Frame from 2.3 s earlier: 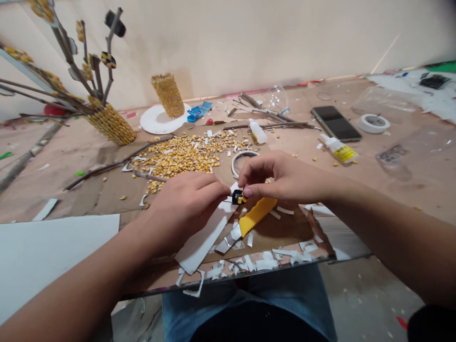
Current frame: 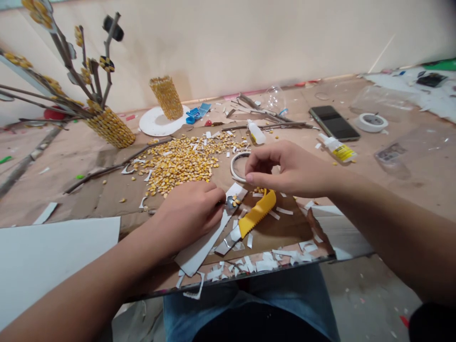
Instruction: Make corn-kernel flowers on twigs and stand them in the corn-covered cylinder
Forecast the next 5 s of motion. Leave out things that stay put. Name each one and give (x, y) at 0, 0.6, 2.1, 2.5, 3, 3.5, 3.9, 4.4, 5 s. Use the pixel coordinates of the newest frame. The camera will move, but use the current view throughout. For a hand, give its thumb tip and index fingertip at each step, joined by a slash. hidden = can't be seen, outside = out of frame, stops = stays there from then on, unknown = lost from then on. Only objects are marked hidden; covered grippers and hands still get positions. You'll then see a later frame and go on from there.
twig with black corn-kernel flower: (224, 202) (237, 207) stops
yellow utility knife: (250, 219) (249, 223) (254, 226) (271, 158) (256, 196) (255, 180) stops
left hand: (222, 205)/(221, 207) (206, 173)/(207, 174) (212, 166)/(208, 170) (229, 169)/(224, 179) (241, 183)/(236, 191) (226, 176)/(221, 182) (228, 179)/(222, 184) (232, 181)/(224, 186) (229, 178)/(223, 184)
right hand: (246, 184)/(249, 185) (261, 222)/(252, 217) (268, 230)/(261, 221) (249, 178)/(251, 168) (242, 194)/(235, 190) (231, 192)/(254, 187) (231, 191)/(253, 185) (230, 193)/(251, 186) (230, 192)/(255, 187)

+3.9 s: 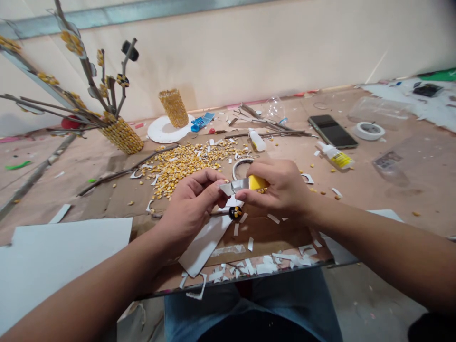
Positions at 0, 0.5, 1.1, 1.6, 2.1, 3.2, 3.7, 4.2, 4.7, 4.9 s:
yellow utility knife: (256, 182) (255, 184) (254, 183) (251, 188) (263, 165) (247, 192) (244, 192) (247, 185) (244, 188) (243, 189)
single corn kernel: (227, 181) (227, 182) (227, 181) (228, 186) (229, 190) hidden hidden hidden hidden hidden
left hand: (230, 183)/(224, 188) (234, 185)/(227, 190) (231, 183)/(225, 188) (233, 188)/(226, 195) (231, 189)/(224, 198) (233, 210)/(238, 213) (234, 208)/(239, 212) (234, 207)/(235, 213) stops
right hand: (233, 195)/(254, 190) (232, 197)/(252, 190) (232, 196)/(256, 191) (230, 198)/(256, 194) (241, 168)/(255, 168) (251, 208)/(250, 209) (251, 212)/(247, 210) (250, 206)/(249, 204) (251, 214)/(248, 211) (250, 214)/(247, 211)

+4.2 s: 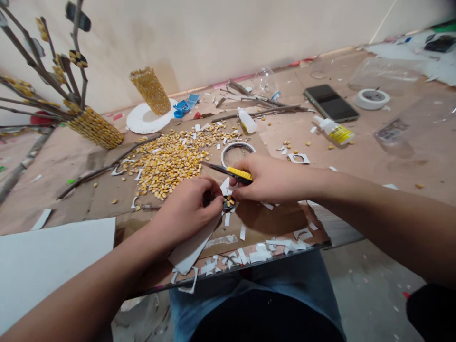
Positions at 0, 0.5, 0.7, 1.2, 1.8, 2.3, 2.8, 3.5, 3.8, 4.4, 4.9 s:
twig with black corn-kernel flower: (224, 203) (224, 203) (224, 203) (224, 203) (211, 202) (200, 182) (200, 185) (205, 193) (179, 211) (187, 223) (180, 195)
yellow utility knife: (235, 173) (232, 176) (231, 177) (231, 177) (233, 172) (238, 149) (241, 145) (246, 181) (249, 192) stops
left hand: (222, 198)/(223, 204) (222, 200)/(222, 207) (222, 201)/(222, 204) (223, 200)/(226, 203) (218, 204)/(218, 199) (208, 185)/(212, 184) (212, 186)/(217, 183) (215, 195)/(211, 196) (206, 181)/(198, 184) (210, 178)/(202, 185) (179, 154)/(176, 165)
right hand: (239, 196)/(237, 193) (240, 203)/(237, 201) (239, 204)/(236, 201) (241, 202)/(238, 201) (238, 198)/(236, 198) (209, 179)/(228, 181) (214, 179)/(226, 183) (231, 191)/(243, 178) (236, 173)/(246, 174) (242, 170)/(245, 174) (221, 172)/(229, 181)

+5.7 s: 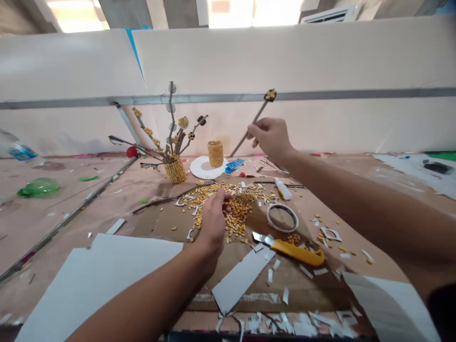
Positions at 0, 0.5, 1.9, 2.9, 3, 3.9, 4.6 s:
twig with black corn-kernel flower: (252, 125) (218, 134) (245, 104) (249, 232) (251, 233) hidden hidden
yellow utility knife: (291, 250) (291, 250) (291, 250) (299, 239) (310, 241) (302, 206) (282, 227)
long white cardboard strip: (244, 276) (244, 276) (244, 276) (244, 276) (244, 276) (257, 238) (251, 244)
left hand: (223, 188)/(230, 198) (222, 191)/(221, 199) (225, 193)/(222, 193) (247, 236)/(245, 240) (249, 233)/(245, 237) (272, 244)/(263, 237) (278, 234)/(271, 230)
right hand: (248, 129)/(248, 138) (216, 136)/(219, 133) (257, 91)/(240, 114) (300, 245)/(297, 241) (304, 240)/(303, 236) (289, 192)/(295, 200) (288, 233)/(283, 238)

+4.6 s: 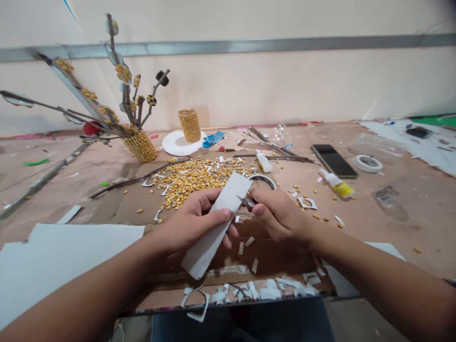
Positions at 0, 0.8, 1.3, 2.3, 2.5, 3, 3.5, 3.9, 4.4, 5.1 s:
yellow utility knife: (252, 203) (250, 209) (253, 216) (250, 206) (263, 197) (274, 177) (276, 175) (281, 174) (279, 186) (268, 201)
long white cardboard strip: (217, 224) (218, 226) (221, 235) (224, 273) (221, 273) (220, 262) (220, 257) stops
small white and black cardboard piece: hidden hidden hidden hidden (229, 174) (229, 174) (231, 166) (229, 165) (259, 190) (238, 197)
left hand: (240, 212)/(237, 208) (241, 210)/(232, 221) (243, 219)/(241, 228) (260, 265)/(247, 275) (262, 273)/(241, 285) (261, 268)/(258, 227) (224, 179)/(226, 177) (232, 164)/(230, 156) (260, 194)/(249, 189) (251, 202)/(239, 204)
right hand: (252, 210)/(250, 215) (251, 217)/(249, 220) (255, 228)/(250, 226) (256, 217)/(258, 222) (270, 200)/(272, 210) (257, 176)/(274, 187) (259, 176)/(276, 183) (261, 173)/(279, 181) (256, 190)/(262, 198) (253, 207)/(251, 207)

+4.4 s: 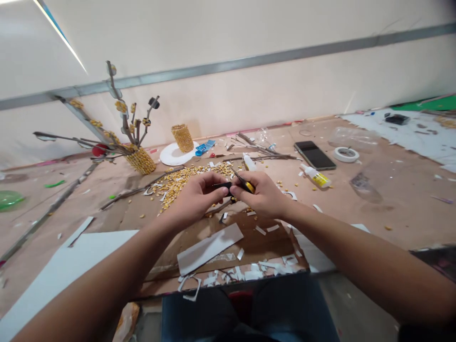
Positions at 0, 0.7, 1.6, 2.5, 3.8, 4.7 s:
yellow utility knife: (245, 183) (242, 197) (230, 201) (235, 204) (236, 202) (240, 214)
small white and black cardboard piece: (224, 187) (209, 194) (206, 194) (207, 197) (209, 199) (211, 216)
left hand: (232, 191)/(227, 189) (226, 198)/(220, 202) (226, 199)/(225, 206) (227, 208)/(224, 221) (226, 206)/(223, 218) (230, 232)/(221, 240)
right hand: (231, 189)/(238, 195) (231, 203)/(229, 203) (224, 208)/(238, 210) (228, 212)/(242, 210) (229, 210)/(242, 207) (234, 228)/(247, 215)

